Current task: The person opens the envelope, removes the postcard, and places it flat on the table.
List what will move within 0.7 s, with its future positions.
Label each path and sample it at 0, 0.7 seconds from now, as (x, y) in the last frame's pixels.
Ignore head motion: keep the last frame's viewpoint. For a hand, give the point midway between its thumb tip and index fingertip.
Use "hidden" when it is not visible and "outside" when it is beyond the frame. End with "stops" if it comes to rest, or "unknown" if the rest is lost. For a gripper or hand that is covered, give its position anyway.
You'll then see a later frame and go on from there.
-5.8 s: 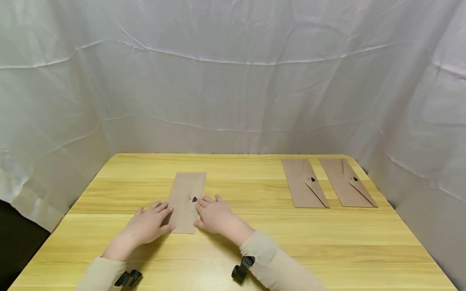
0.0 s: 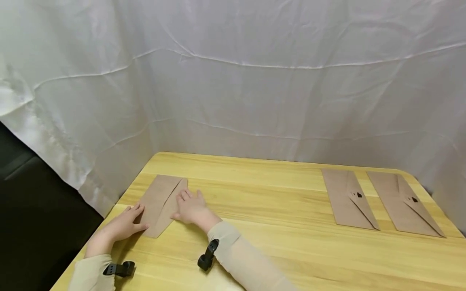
left hand: (149, 215) (157, 211)

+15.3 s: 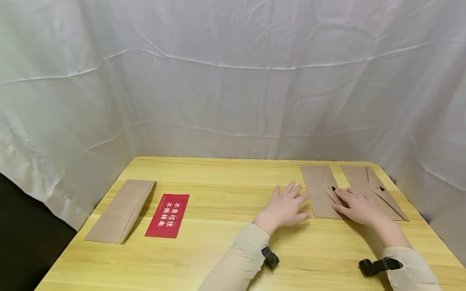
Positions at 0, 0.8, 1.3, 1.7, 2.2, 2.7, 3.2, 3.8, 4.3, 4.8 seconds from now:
brown paper envelope: (323, 191) (302, 199) (293, 202) (282, 206) (270, 210) (254, 212) (240, 214) (224, 213) (217, 214) (215, 214)
left hand: (313, 203) (302, 210) (290, 215) (277, 217) (264, 222) (246, 225) (231, 227) (217, 227) (209, 227) (206, 227)
right hand: (334, 198) (315, 206) (305, 213) (294, 219) (282, 224) (265, 227) (251, 230) (237, 230) (227, 231) (224, 232)

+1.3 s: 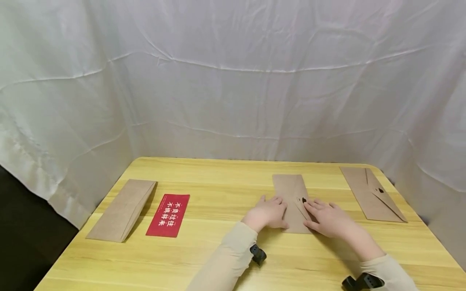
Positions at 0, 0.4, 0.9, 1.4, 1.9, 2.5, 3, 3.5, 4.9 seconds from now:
brown paper envelope: (293, 203) (282, 206) (269, 210) (254, 212) (240, 214) (224, 213) (217, 213) stops
left hand: (290, 215) (276, 218) (263, 222) (246, 225) (231, 227) (217, 226) (209, 227) (206, 226) unknown
right hand: (305, 213) (293, 220) (281, 224) (265, 227) (251, 230) (236, 230) (227, 231) (224, 231) (216, 237)

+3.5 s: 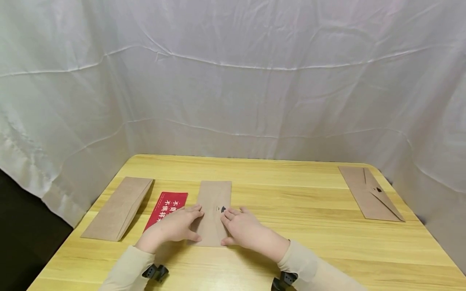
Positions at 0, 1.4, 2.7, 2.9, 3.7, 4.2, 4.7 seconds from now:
right hand: (223, 231) (215, 236) (233, 232) (239, 233) (236, 210) stops

